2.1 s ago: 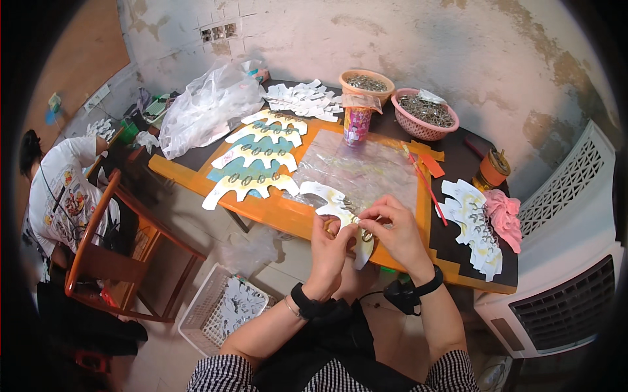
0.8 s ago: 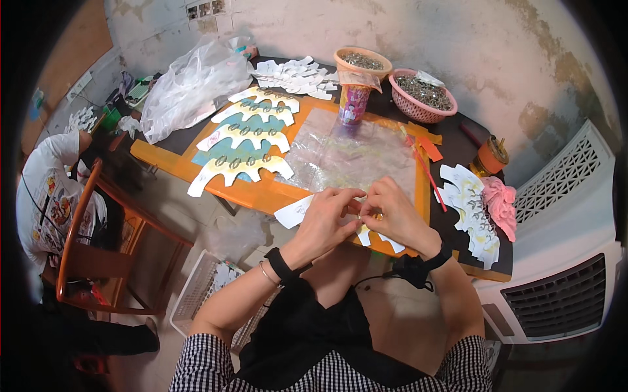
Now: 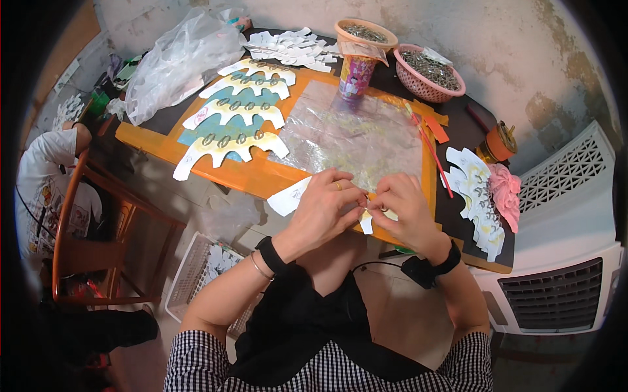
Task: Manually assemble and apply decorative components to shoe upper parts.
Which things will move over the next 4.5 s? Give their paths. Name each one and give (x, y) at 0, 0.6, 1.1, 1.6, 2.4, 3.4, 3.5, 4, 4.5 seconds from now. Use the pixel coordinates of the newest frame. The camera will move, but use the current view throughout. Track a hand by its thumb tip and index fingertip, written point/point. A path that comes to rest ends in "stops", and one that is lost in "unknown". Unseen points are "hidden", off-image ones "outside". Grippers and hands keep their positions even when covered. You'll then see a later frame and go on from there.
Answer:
right hand: (376, 211)/(379, 205) (376, 204)/(372, 199) (382, 209)/(382, 202) (384, 211)/(381, 202) (384, 210)/(381, 206) (387, 210)/(377, 191) (388, 210)/(378, 191) (390, 215)/(382, 201) (383, 217)/(372, 204)

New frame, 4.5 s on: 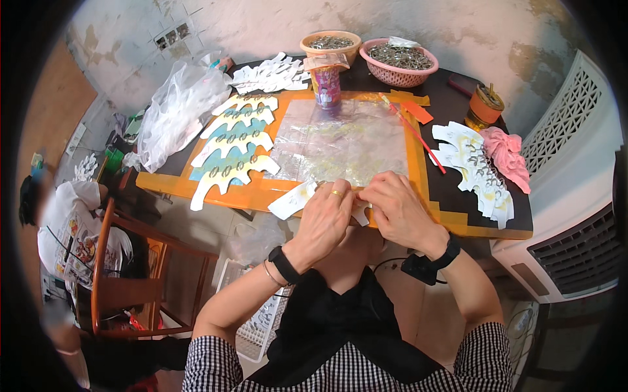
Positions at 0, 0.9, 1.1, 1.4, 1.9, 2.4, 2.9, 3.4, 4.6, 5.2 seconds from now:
left hand: (345, 208)/(349, 201) (347, 200)/(338, 199) (346, 205)/(337, 202) (343, 205)/(336, 200) (345, 201)/(338, 201) (344, 202)/(336, 194) (344, 201)/(343, 194) (347, 213)/(348, 201) (347, 213)/(349, 205) (347, 229)/(350, 212)
right hand: (377, 207)/(363, 198) (375, 221)/(357, 203) (374, 219)/(358, 200) (375, 222)/(358, 201) (373, 226)/(359, 201) (371, 228)/(360, 201) (375, 222)/(362, 200) (375, 210)/(365, 201) (371, 207)/(366, 204) (372, 225)/(366, 207)

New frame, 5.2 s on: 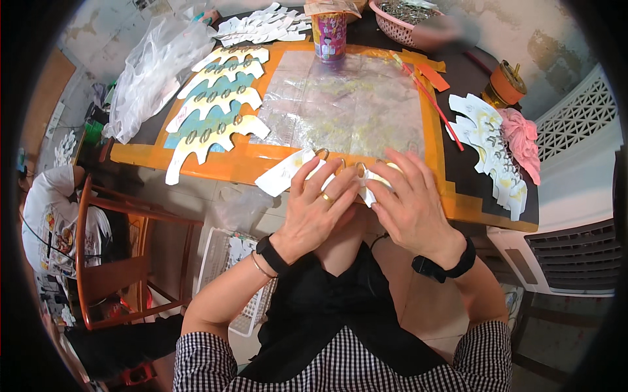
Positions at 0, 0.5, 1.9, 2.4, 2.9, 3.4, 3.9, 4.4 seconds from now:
white shoe upper piece with metal loops: (339, 178) (341, 182) (341, 178) (346, 174) (347, 174) (341, 181) (341, 195) (333, 201)
left hand: (349, 204)/(354, 186) (348, 204)/(361, 190) (352, 202)/(362, 183) (348, 212)/(360, 179) (350, 214)/(361, 182) (349, 224)/(345, 208) (371, 220)/(367, 207) (367, 222)/(358, 200)
right hand: (379, 203)/(374, 181) (383, 206)/(376, 184) (384, 194)/(377, 178) (384, 169)/(382, 156) (421, 153)/(412, 143) (387, 192)/(390, 179) (380, 223)/(386, 214) (382, 231)/(383, 216)

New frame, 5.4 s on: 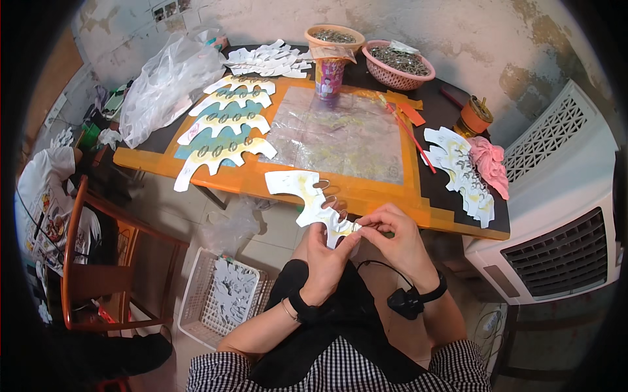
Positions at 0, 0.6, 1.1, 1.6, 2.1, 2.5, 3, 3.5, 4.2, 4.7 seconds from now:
white shoe upper piece with metal loops: (322, 214) (321, 181) (322, 173) (326, 174) stops
left hand: (358, 234)/(336, 207) (346, 203)/(340, 185) (347, 203)/(345, 194) (352, 189)/(352, 166) (354, 190)/(354, 180) (353, 191)/(354, 183) stops
right hand: (362, 230)/(363, 222) (364, 176)/(368, 173) (362, 175)/(363, 172) (358, 181)/(362, 177) (364, 186)/(367, 182) (372, 181)/(363, 172) (363, 188)/(359, 179) (369, 187)/(369, 182) (372, 191)/(374, 183) (378, 189)/(374, 185)

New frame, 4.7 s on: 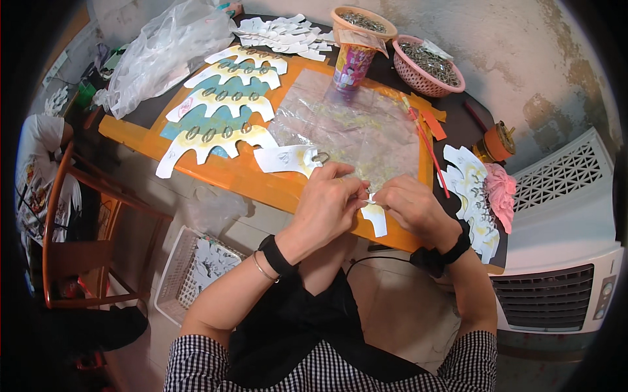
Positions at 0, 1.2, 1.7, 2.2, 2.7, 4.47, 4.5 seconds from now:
left hand: (358, 201)/(358, 198) (348, 194)/(361, 185) (341, 200)/(353, 194) (330, 204)/(351, 197) (339, 206)/(353, 195) (338, 222)/(353, 205) (339, 222)/(354, 205)
right hand: (386, 206)/(384, 202) (382, 217)/(367, 203) (381, 223)/(367, 205) (377, 226)/(370, 205) (374, 225)/(368, 205) (378, 225)/(373, 202) (379, 224)/(374, 200)

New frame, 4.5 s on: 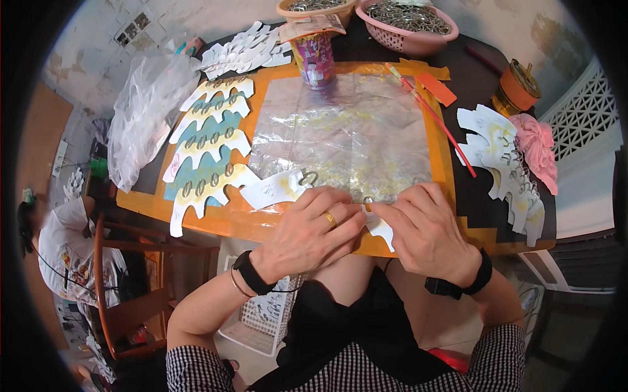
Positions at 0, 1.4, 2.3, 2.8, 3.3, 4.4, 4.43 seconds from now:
white shoe upper piece with metal loops: (329, 202) (330, 193) (326, 266) (330, 291) (348, 302) (352, 282) (352, 283)
left hand: (351, 238)/(360, 219) (358, 218)/(357, 213) (344, 296)/(356, 251) (363, 292)/(360, 285) (360, 307)/(365, 305) (375, 298)/(378, 289) (376, 299)/(378, 290)
right hand: (396, 231)/(382, 208) (379, 208)/(383, 195) (372, 281)/(384, 264) (374, 300)/(387, 290) (386, 321)/(401, 301) (383, 300)/(389, 301) (385, 299)/(390, 300)

